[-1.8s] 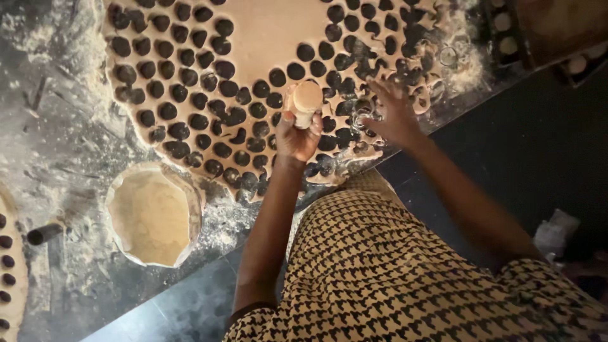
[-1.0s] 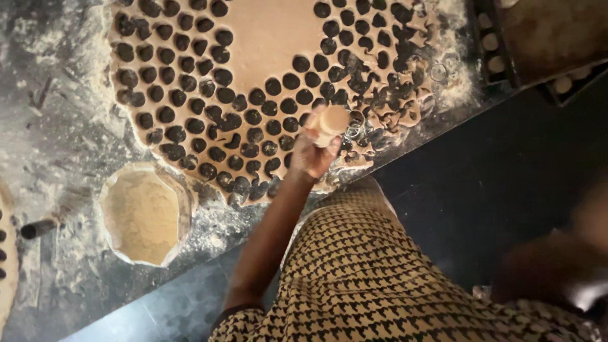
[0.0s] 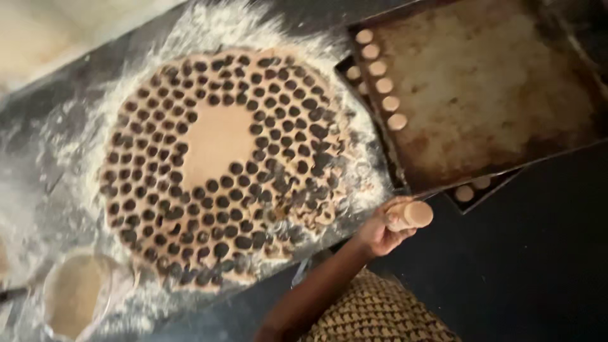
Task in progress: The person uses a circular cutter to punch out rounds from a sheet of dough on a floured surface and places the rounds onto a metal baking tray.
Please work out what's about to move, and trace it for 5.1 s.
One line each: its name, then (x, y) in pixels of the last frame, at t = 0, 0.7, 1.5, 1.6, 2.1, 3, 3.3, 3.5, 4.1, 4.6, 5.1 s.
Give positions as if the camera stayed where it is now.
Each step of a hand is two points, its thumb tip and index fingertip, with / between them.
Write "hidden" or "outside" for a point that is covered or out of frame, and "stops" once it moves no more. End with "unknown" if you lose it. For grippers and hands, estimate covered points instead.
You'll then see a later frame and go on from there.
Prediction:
stack of dough rounds: (409, 216) (414, 177) (401, 126) (401, 126) (384, 138) (351, 152) (371, 151) (385, 149) (354, 148) (374, 153) (394, 158)
dough round: hidden hidden hidden hidden (412, 119) (403, 142) (406, 134) stops
dough round: hidden hidden hidden hidden hidden hidden hidden (398, 147) (412, 160) stops
left hand: (396, 212)/(408, 201) (399, 177)/(411, 163) (385, 133)/(391, 116) (385, 133)/(390, 116) (376, 141)/(381, 124) (341, 155)/(345, 139) (367, 152)/(371, 136) (390, 150)/(389, 126) (340, 140)/(350, 126) (363, 139)/(376, 130) (387, 137)/(401, 133)
right hand: (382, 225)/(363, 215) (377, 144)/(368, 133) (440, 114)/(443, 81) (432, 127)/(432, 85) (419, 133)/(417, 101) (403, 152)/(408, 129) (403, 152)/(411, 121) (393, 163)/(396, 127) (412, 175)/(414, 143) (415, 168)/(421, 141) (414, 167)/(419, 136)

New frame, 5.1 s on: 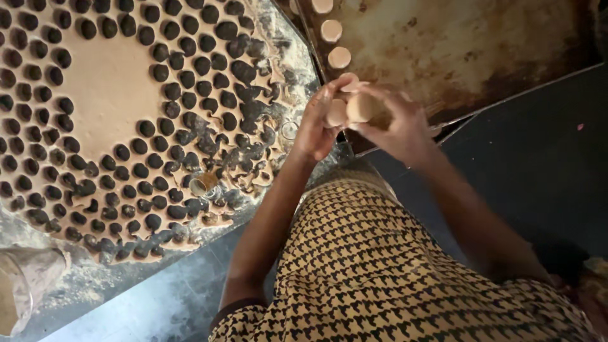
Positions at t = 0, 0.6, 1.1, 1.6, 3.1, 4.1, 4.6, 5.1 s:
stack of dough rounds: (335, 113) (305, 106) (312, 110) (339, 116) hidden hidden hidden hidden
dough round: (360, 107) (366, 130) stops
dough round: hidden hidden hidden (349, 114) (390, 124) hidden hidden hidden
dough round: hidden hidden hidden hidden (328, 94) (381, 101) stops
left hand: (325, 88)/(345, 78) (292, 87)/(306, 83) (298, 89)/(315, 84) (316, 84)/(359, 76) (286, 68)/(335, 50) (250, 85)/(302, 43) (251, 92)/(305, 47) (253, 104)/(300, 53)
right hand: (357, 126)/(362, 88) (366, 150)/(379, 108) (361, 144)/(375, 108) (344, 138)/(355, 97) (384, 127)/(400, 89) (375, 114)/(377, 79) (374, 114)/(375, 78) (372, 114)/(373, 75)

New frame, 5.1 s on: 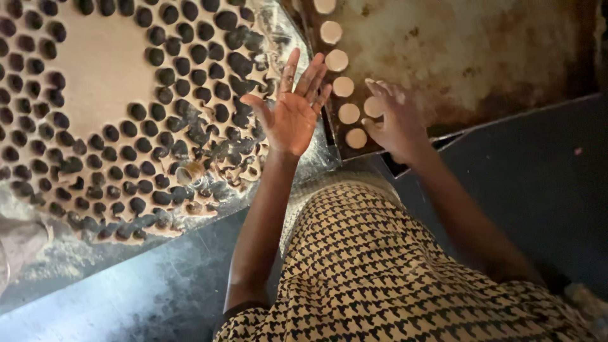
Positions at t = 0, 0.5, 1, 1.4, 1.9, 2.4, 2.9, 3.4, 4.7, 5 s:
yellow cylindrical dough cutter: (189, 174) (189, 174) (189, 174) (205, 158) (61, 195) outside outside outside outside (9, 251)
left hand: (244, 100)/(297, 53) (228, 152)/(254, 103) (257, 210)/(206, 175) (181, 220)/(151, 206) (78, 241)/(37, 231) (3, 288)/outside outside outside outside (7, 270)/(5, 258)
right hand: (365, 121)/(369, 81) (308, 195)/(268, 139) (237, 191)/(183, 164) (201, 171)/(184, 143) (59, 198)/(49, 179) outside outside (12, 285)/outside outside (1, 259)/outside

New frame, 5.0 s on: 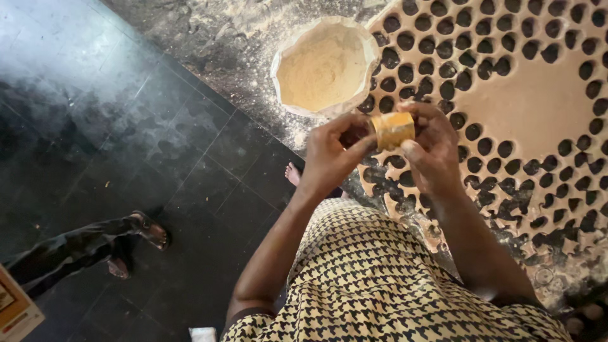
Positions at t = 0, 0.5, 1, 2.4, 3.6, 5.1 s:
yellow cylindrical dough cutter: (392, 130) (400, 124) (405, 114) (333, 133) (300, 125) (317, 118)
left hand: (372, 136)/(370, 121) (378, 130)/(379, 110) (385, 137)/(380, 109) (335, 108)/(324, 122) (281, 102)/(301, 110) (309, 91)/(310, 80)
right hand: (406, 142)/(408, 107) (399, 141)/(422, 117) (397, 131)/(431, 101) (361, 128)/(337, 124) (382, 162)/(375, 154) (377, 148)/(374, 141)

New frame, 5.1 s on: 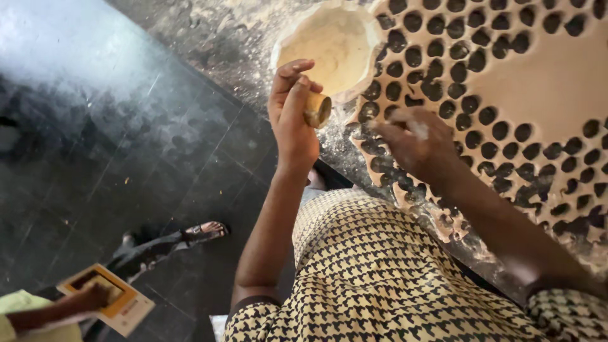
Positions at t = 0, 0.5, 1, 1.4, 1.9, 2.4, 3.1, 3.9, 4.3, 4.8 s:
yellow cylindrical dough cutter: (315, 108) (333, 112) (347, 120) (359, 119) (317, 108) (324, 116) (291, 66) (337, 57) (343, 68) (335, 75)
left hand: (305, 80)/(306, 69) (327, 88)/(331, 67) (333, 92)/(330, 75) (354, 95)/(357, 80) (295, 80)/(315, 68) (304, 82)/(325, 68) (300, 74)/(286, 31) (340, 72)/(347, 7) (303, 38)/outside (292, 40)/(300, 9)
right hand: (380, 135)/(377, 129) (359, 105)/(352, 116) (345, 139)/(350, 137) (362, 146)/(370, 149) (379, 150)/(376, 142) (399, 137)/(393, 129) (397, 150)/(397, 137) (331, 79)/(353, 40) (347, 86)/(347, 60) (331, 78)/(336, 69)

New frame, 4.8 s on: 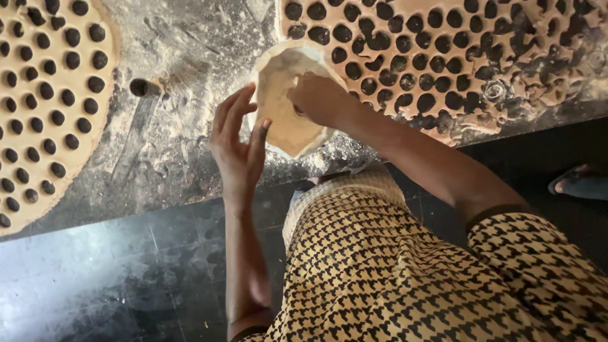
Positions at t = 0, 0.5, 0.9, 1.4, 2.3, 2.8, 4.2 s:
yellow cylindrical dough cutter: (299, 103) (292, 93) (422, 89) (476, 60) (594, 6) outside (587, 11)
left hand: (268, 115)/(251, 88) (260, 107)/(249, 83) (378, 106)/(378, 82) (462, 50)/(473, 38) (505, 56)/(493, 69) (530, 53)/(533, 45) (575, 140)/outside
right hand: (299, 107)/(295, 97) (297, 113)/(291, 80) (410, 102)/(423, 77) (482, 61)/(489, 41) outside outside outside/(582, 28)

